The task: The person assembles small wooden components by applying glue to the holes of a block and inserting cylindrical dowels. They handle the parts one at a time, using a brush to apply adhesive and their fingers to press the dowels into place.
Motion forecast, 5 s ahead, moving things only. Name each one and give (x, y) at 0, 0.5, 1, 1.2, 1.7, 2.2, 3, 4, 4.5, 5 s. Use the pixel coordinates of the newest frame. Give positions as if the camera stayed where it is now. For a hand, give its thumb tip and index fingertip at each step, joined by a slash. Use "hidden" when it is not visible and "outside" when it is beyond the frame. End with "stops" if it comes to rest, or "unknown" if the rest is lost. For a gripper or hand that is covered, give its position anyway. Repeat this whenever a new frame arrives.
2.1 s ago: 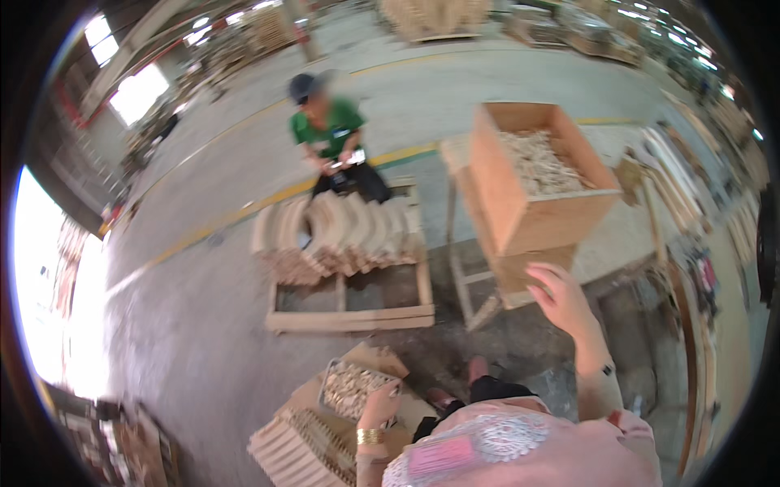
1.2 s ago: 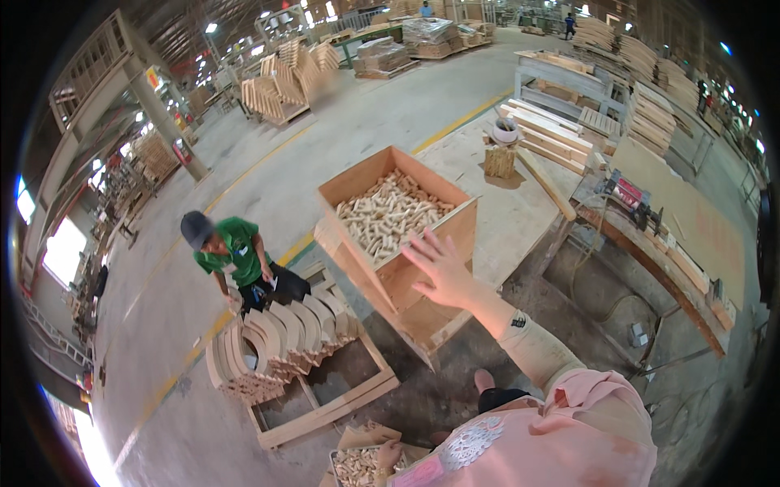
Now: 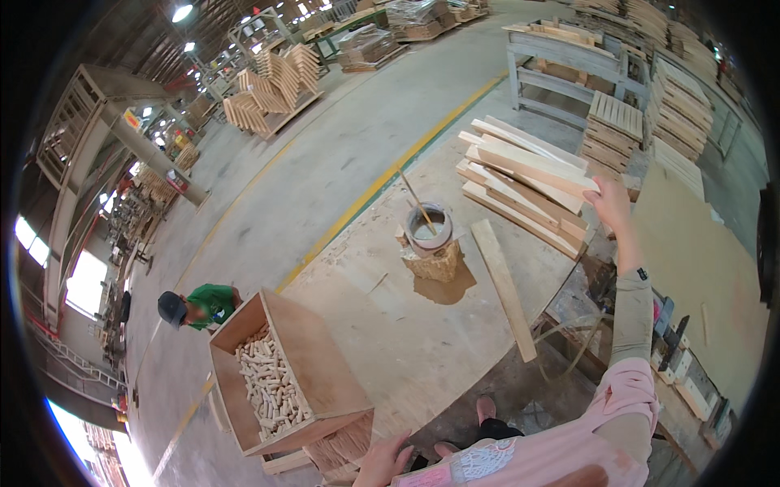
curved wooden rail with two end holes: (539, 167) (603, 280) (352, 306) (324, 318) (345, 349) (355, 354) (326, 366) (315, 303) (313, 318) (319, 318)
curved wooden rail with two end holes: (524, 178) (524, 178) (524, 178) (522, 199) (573, 150) (409, 291) (385, 308) (369, 318) (374, 304) (376, 297)
thin wooden glue stick: (417, 201) (417, 201) (417, 201) (417, 201) (417, 201) (417, 201) (417, 201) (407, 190) (435, 202) (454, 185)
left hand: (410, 450)/(406, 434) (511, 393)/(523, 355) (358, 290)/(339, 267) (317, 307)/(305, 292) (379, 331)/(358, 316) (376, 325)/(345, 319) (358, 334)/(318, 289) (377, 323)/(350, 311) (375, 325)/(347, 292) (383, 310)/(352, 284)
right hand: (590, 193)/(596, 180) (698, 298)/(700, 258) (580, 218)/(590, 197) (568, 227)/(578, 218) (572, 84)/(570, 67) (363, 283)/(376, 251) (351, 278)/(323, 275) (402, 185)/(408, 189) (430, 183)/(432, 191) (461, 166)/(464, 175)

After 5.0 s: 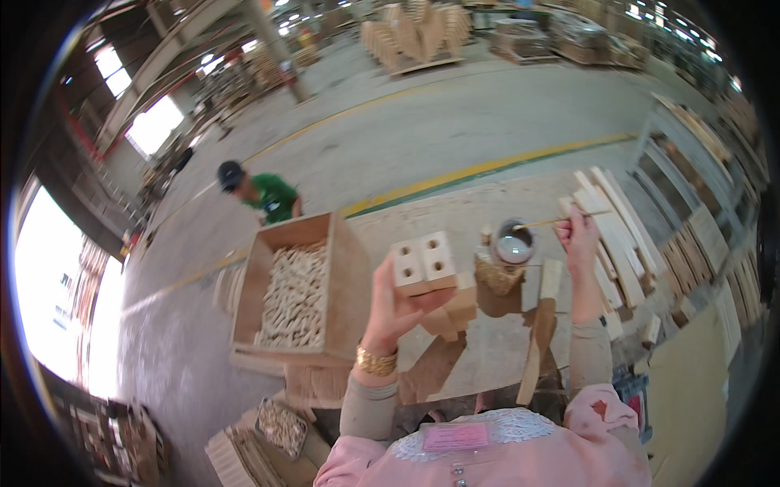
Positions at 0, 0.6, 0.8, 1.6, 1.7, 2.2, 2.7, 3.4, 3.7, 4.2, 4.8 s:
curved wooden rail with two end holes: (417, 280) (444, 280) (448, 281) (447, 285) (449, 282) (441, 285) (439, 287) (457, 282) (458, 284) (457, 283) (450, 280)
curved wooden rail with two end holes: (445, 275) (472, 276) (477, 278) (477, 282) (478, 280) (467, 283) (464, 287) (482, 281) (486, 279) (483, 281) (473, 279)
thin wooden glue stick: (561, 219) (578, 173) (550, 163) (502, 165) (519, 159) (541, 193) (543, 209) (574, 167) (554, 189) (567, 177) (542, 199)
left hand: (452, 294)/(439, 255) (480, 294)/(464, 254) (482, 294)/(467, 255) (481, 296)/(465, 259) (486, 295)/(471, 258) (475, 299)/(459, 262) (477, 302)/(458, 265) (488, 296)/(474, 257) (489, 295)/(473, 257) (491, 295)/(474, 257) (483, 295)/(468, 257)
right hand: (576, 207)/(573, 216) (591, 145)/(584, 160) (526, 160)/(532, 170) (471, 185)/(491, 186) (484, 178)/(499, 180) (535, 183)/(541, 191) (541, 200)/(538, 210) (569, 143)/(560, 164) (525, 192)/(529, 202) (533, 183)/(536, 197) (537, 187)/(541, 197)

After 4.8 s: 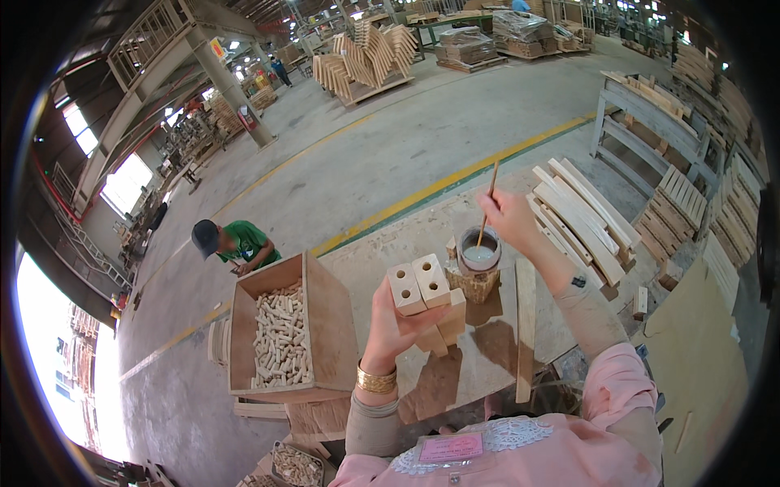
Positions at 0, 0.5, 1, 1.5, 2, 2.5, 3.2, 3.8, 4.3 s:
thin wooden glue stick: (487, 206) (494, 212) (507, 183) (438, 189) (398, 197) (487, 209) (511, 211) (441, 204) (460, 165)
right hand: (480, 196)/(488, 204) (488, 208)/(488, 218) (528, 152)/(523, 171) (425, 182)/(429, 199) (382, 213)/(396, 215) (481, 208)/(488, 213) (519, 193)/(511, 208) (422, 209)/(432, 218) (439, 159)/(445, 176)

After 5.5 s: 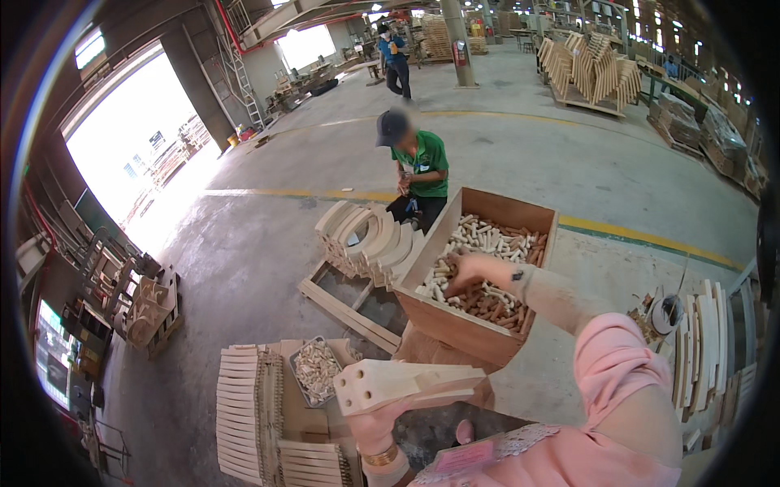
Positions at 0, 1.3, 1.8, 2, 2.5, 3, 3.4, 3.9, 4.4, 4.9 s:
curved wooden rail with two end holes: (402, 393) (497, 377) (536, 340) (547, 332) (574, 322) (586, 326) (572, 319) (562, 315) (574, 311) (592, 308)
curved wooden rail with two end holes: (408, 374) (513, 363) (559, 327) (565, 320) (594, 315) (608, 324) (594, 317) (584, 314) (596, 309) (612, 306)
handful of wooden dowels: (453, 270) (586, 287) (612, 336) stops
short wooden dowel: hidden hidden hidden hidden (610, 305) (635, 298) (589, 281) (579, 276) (593, 275) (614, 277)
short wooden dowel: hidden hidden hidden hidden hidden hidden hidden hidden (579, 303) (626, 259)
left hand: (409, 400)/(368, 365) (510, 397)/(497, 359) (548, 356)/(537, 315) (572, 337)/(540, 302) (601, 332)/(583, 301) (609, 342)/(601, 307) (597, 334)/(582, 296) (590, 334)/(567, 291) (598, 330)/(587, 290) (612, 326)/(607, 291)
right hand: (448, 296)/(450, 254) (573, 304)/(567, 296) (576, 323)/(581, 310) (581, 339)/(583, 334) (614, 323)/(609, 321) (637, 292)/(636, 286) (629, 269)/(623, 262) (577, 321)/(576, 320) (574, 325)/(577, 323) (638, 255)/(633, 250)

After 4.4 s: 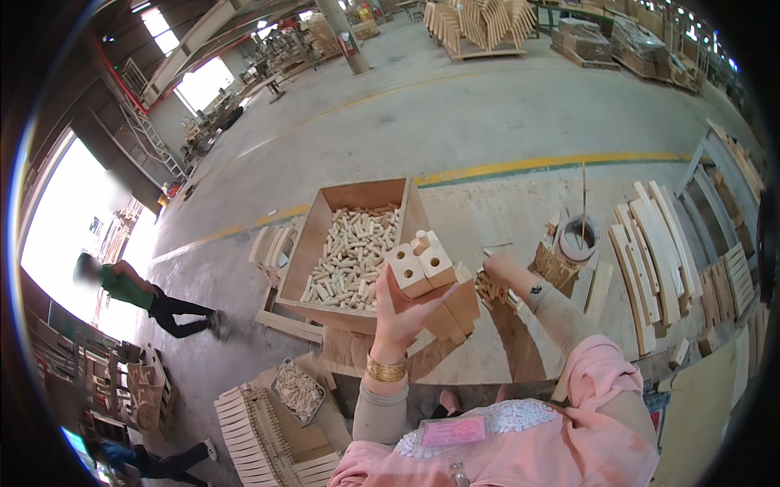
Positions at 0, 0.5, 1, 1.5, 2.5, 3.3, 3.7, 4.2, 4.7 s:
curved wooden rail with two end holes: (412, 280) (433, 271) (443, 270) (412, 278) (442, 272) (408, 279) (412, 282) (419, 280) (440, 268)
curved wooden rail with two end holes: (440, 270) (458, 262) (472, 266) (441, 271) (469, 267) (436, 272) (442, 275) (446, 271) (468, 264)
long flat wooden slat: (592, 310) (592, 310) (592, 310) (592, 310) (458, 248) (606, 320) stops
short wooden dowel: (423, 237) (448, 231) (433, 230) (418, 229) (462, 231) (413, 231) (421, 237) (431, 235) (457, 226)
short wooden dowel: (486, 253) (426, 214) (421, 241) (387, 232) (433, 234) (388, 242) (394, 247) (402, 243) (429, 234)
short wooden dowel: hidden hidden hidden hidden hidden hidden hidden (494, 255) (466, 241)
left hand: (452, 290)/(422, 254) (467, 281)/(446, 247) (475, 278)/(456, 247) (448, 288)/(416, 246) (473, 282)/(458, 244) (441, 288)/(408, 248) (449, 296)/(419, 253) (455, 293)/(415, 249) (470, 281)/(452, 239)
right hand: (488, 276)/(492, 273) (441, 204)/(433, 202) (424, 241)/(433, 236) (559, 241)/(569, 238) (581, 307)/(559, 208) (593, 319)/(600, 302) (498, 283)/(501, 282) (497, 259)/(497, 258) (473, 241)/(468, 229)

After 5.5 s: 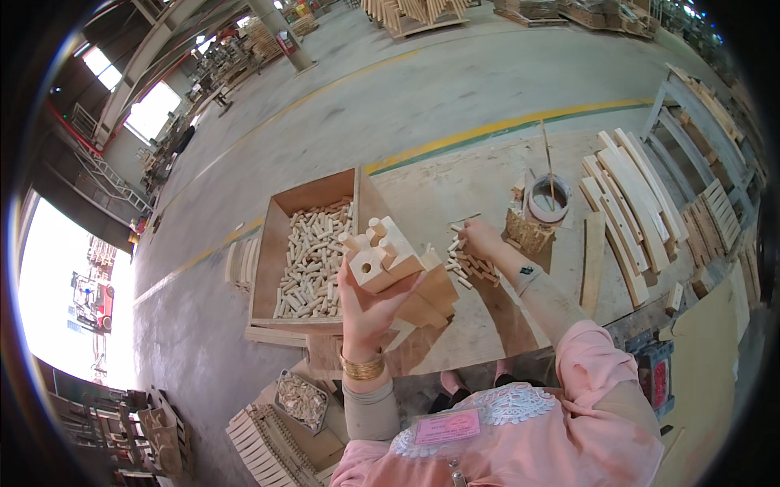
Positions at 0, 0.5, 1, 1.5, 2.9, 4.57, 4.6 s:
curved wooden rail with two end holes: (377, 276) (382, 269) (400, 257) (405, 258) (406, 245) (475, 276) (494, 272)
curved wooden rail with two end holes: (406, 262) (409, 255) (430, 258) (436, 277) (435, 239) (495, 257) (515, 253)
long flat wooden slat: (591, 275) (591, 275) (591, 275) (591, 275) (448, 195) (607, 297) (607, 297)
short wooden dowel: (377, 226) (385, 221) hidden hidden (418, 209) hidden hidden
short wooden dowel: (349, 241) (358, 235) hidden hidden (390, 216) hidden hidden
short wooden dowel: (388, 248) (394, 243) hidden hidden (430, 222) hidden hidden
short wooden dowel: hidden (459, 227) (387, 253) (391, 255) (404, 228) hidden hidden
left hand: (418, 279)/(381, 244) (421, 275)/(384, 236) (435, 265)/(409, 229) (443, 264)/(419, 227) (444, 257)/(415, 217) (397, 239)/(380, 192) (428, 232)/(408, 182)
right hand: (467, 243)/(463, 240) (462, 223)/(459, 222) (406, 246)/(397, 251) (412, 261)/(410, 250) (562, 296)/(531, 208) (616, 287)/(629, 274) (626, 288)/(638, 276)

